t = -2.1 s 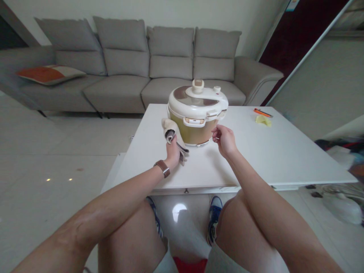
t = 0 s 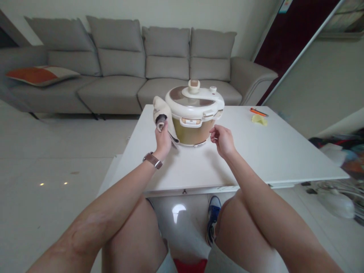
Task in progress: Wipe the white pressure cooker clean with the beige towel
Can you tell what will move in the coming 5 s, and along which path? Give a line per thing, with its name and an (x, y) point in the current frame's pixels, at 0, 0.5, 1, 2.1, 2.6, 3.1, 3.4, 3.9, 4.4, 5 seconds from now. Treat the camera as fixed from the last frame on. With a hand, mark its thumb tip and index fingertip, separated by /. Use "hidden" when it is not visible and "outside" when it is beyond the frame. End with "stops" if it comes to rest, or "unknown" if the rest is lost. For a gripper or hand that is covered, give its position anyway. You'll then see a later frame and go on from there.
beige patterned towel: (164, 116) (172, 107) (166, 101) (160, 128) (163, 128) (164, 126) (168, 119) (169, 128) (188, 143) (170, 133)
left hand: (167, 121)/(168, 122) (179, 124)/(177, 119) (172, 111)/(169, 101) (157, 124)/(159, 123) (161, 123)/(163, 122) (161, 123)/(162, 121) (172, 123)/(172, 122) (167, 125)/(169, 123) (181, 134)/(185, 132) (160, 124)/(166, 119)
right hand: (213, 124)/(212, 132) (216, 125)/(213, 132) (215, 126)/(212, 133) (219, 126)/(216, 132) (214, 124)/(212, 131) (217, 126)/(215, 132) (216, 125)/(215, 132) (214, 126)/(211, 133) (215, 125)/(212, 133) (221, 127)/(218, 133)

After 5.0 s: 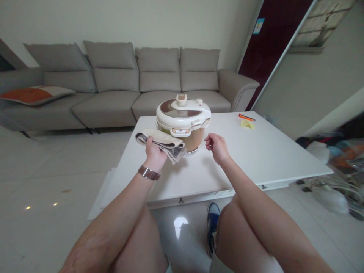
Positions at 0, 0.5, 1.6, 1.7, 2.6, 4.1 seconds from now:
beige patterned towel: (163, 143) (162, 131) (177, 157) (180, 156) (190, 111) (188, 120)
left hand: (152, 135)/(158, 131) (166, 136)/(166, 134) (163, 142)/(166, 139) (164, 141)/(169, 141) (176, 152)/(177, 143) (168, 156)/(172, 150)
right hand: (208, 135)/(206, 141) (204, 135)/(202, 141) (187, 149)/(185, 153) (192, 146)/(188, 149) (195, 128)/(186, 113) (201, 138)/(187, 125)

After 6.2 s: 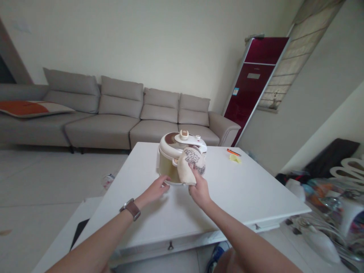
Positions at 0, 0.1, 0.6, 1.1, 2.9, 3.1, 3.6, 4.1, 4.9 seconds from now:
beige patterned towel: (191, 164) (195, 163) (200, 171) hidden hidden (193, 178) (192, 179) (190, 180) (191, 176)
left hand: (168, 186)/(171, 183) (169, 186)/(172, 182) (169, 186)/(172, 183) (172, 184)/(175, 182) (165, 177)/(167, 175) (167, 178)/(168, 176) (167, 179)/(168, 178) (166, 181)/(168, 180) (168, 177)/(168, 177)
right hand: (192, 183)/(189, 165) (196, 179)/(192, 163) (204, 181)/(198, 174) unknown

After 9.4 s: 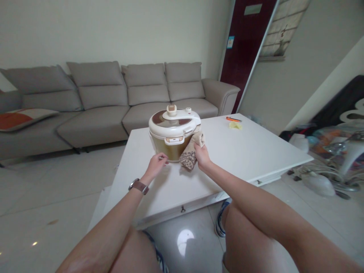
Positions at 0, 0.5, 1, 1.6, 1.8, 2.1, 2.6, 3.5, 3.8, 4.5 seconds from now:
beige patterned towel: (191, 152) (194, 148) (198, 144) (202, 123) (200, 124) (202, 125) (201, 123) (197, 128) (195, 130) (201, 112)

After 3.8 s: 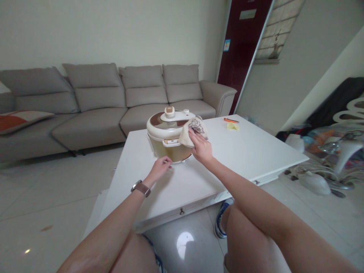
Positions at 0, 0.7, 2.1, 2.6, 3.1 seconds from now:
beige patterned towel: (193, 131) (199, 114) (208, 139) hidden hidden
left hand: (171, 163)/(172, 164) (171, 164)/(171, 165) (167, 167)/(167, 168) (167, 166)/(168, 167) (163, 162)/(164, 164)
right hand: (195, 148)/(186, 132) (195, 130)/(191, 118) (209, 135)/(208, 130) unknown

